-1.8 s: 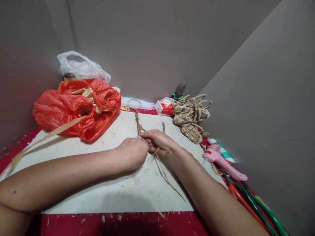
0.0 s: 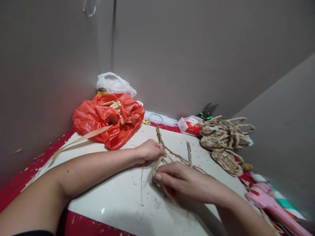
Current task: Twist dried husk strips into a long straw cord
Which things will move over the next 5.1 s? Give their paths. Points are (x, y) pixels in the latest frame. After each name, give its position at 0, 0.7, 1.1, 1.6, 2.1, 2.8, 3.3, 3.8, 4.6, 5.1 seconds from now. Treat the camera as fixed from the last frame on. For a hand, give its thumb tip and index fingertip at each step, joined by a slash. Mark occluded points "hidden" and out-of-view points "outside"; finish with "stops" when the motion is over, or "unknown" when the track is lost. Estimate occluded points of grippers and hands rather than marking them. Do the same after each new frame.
braided straw cord: (161, 141) (162, 142) (166, 141) (163, 146) (165, 143) (170, 140) (169, 141) (167, 140) (166, 138) (169, 141)
wide dried husk strip: (81, 139) (81, 139) (81, 139) (81, 139) (82, 146) (141, 174) (139, 176) (141, 178) (129, 130) (95, 140)
left hand: (167, 155)/(164, 157) (171, 157)/(164, 159) (170, 156)/(164, 159) (151, 193)/(146, 191) (104, 136)/(101, 140) (166, 153)/(157, 151) (159, 153)/(155, 153) (163, 153)/(156, 154) (178, 68)/(156, 71) unknown
right hand: (159, 173)/(168, 185) (164, 151)/(171, 162) (165, 150)/(169, 155) (160, 156)/(163, 160) (162, 153)/(163, 157) (166, 151)/(173, 155) (165, 149)/(171, 154) (161, 151)/(169, 156) (161, 155)/(167, 158) (168, 154)/(175, 156)

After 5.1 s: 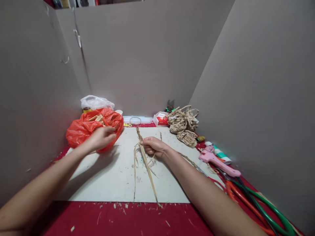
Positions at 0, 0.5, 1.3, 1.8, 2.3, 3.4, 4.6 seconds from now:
wide dried husk strip: (86, 146) (73, 157) stops
right hand: (140, 144)/(146, 144) (141, 144)/(148, 145) (141, 147)/(145, 148) (140, 146)/(143, 150) (141, 146)/(144, 150) (136, 158)/(142, 163) (138, 144)/(142, 147)

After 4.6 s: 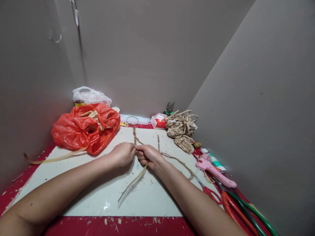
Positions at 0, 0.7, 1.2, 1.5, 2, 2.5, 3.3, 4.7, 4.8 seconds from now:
wide dried husk strip: (58, 158) (58, 158) (58, 158) (58, 158) (58, 158) (58, 158) (58, 158) (86, 168) (107, 173)
left hand: (135, 150)/(133, 154) (135, 147)/(137, 152) (136, 149)/(136, 155) (136, 149)/(135, 154) (138, 151)/(134, 153) (137, 150)/(135, 154) (134, 154)/(131, 156) (93, 150)/(90, 149) (113, 151)/(111, 149)
right hand: (135, 148)/(139, 151) (137, 149)/(138, 151) (139, 152)/(139, 157) (140, 151)/(140, 157) (136, 183)/(143, 192) (132, 147)/(138, 155) (132, 147)/(139, 153) (135, 151)/(139, 152) (135, 151)/(138, 152)

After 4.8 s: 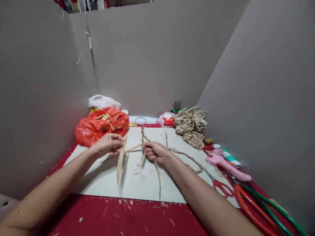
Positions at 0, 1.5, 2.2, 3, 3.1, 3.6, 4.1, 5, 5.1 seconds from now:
wide dried husk strip: (121, 163) (136, 170) (141, 158) hidden hidden hidden hidden hidden hidden
left hand: (124, 145)/(122, 143) (143, 143)/(138, 146) (135, 132)/(131, 134) unknown
right hand: (143, 146)/(146, 147) (140, 144)/(145, 146) (140, 147)/(146, 149) (142, 148)/(148, 147) (143, 147)/(149, 147) (145, 147)/(151, 147) (147, 150)/(150, 151) (142, 153)/(141, 157) (141, 154)/(140, 158)

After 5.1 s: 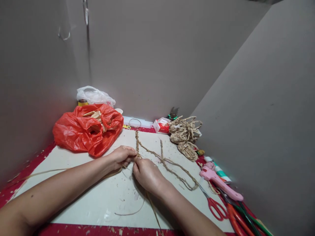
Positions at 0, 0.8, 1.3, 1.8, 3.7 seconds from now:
left hand: (139, 154)/(135, 155) (141, 155)/(136, 158) (137, 157)/(135, 160) (143, 194)/(140, 200) (139, 157)/(133, 159)
right hand: (135, 165)/(133, 169) (137, 151)/(138, 162) (137, 153)/(143, 161) (136, 157)/(138, 160) (135, 166)/(134, 174)

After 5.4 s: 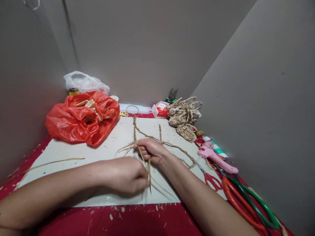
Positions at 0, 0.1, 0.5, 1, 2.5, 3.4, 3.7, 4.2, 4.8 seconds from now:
left hand: (144, 173)/(137, 180) (138, 146)/(135, 152) (138, 141)/(137, 148) (138, 145)/(134, 150) (140, 144)/(139, 152) unknown
right hand: (135, 145)/(137, 147) (135, 144)/(138, 147) (135, 143)/(138, 147) (137, 147)/(137, 153) (133, 142)/(139, 152) (135, 147)/(137, 150) (138, 145)/(140, 147) (136, 146)/(138, 153) (138, 151)/(137, 159)

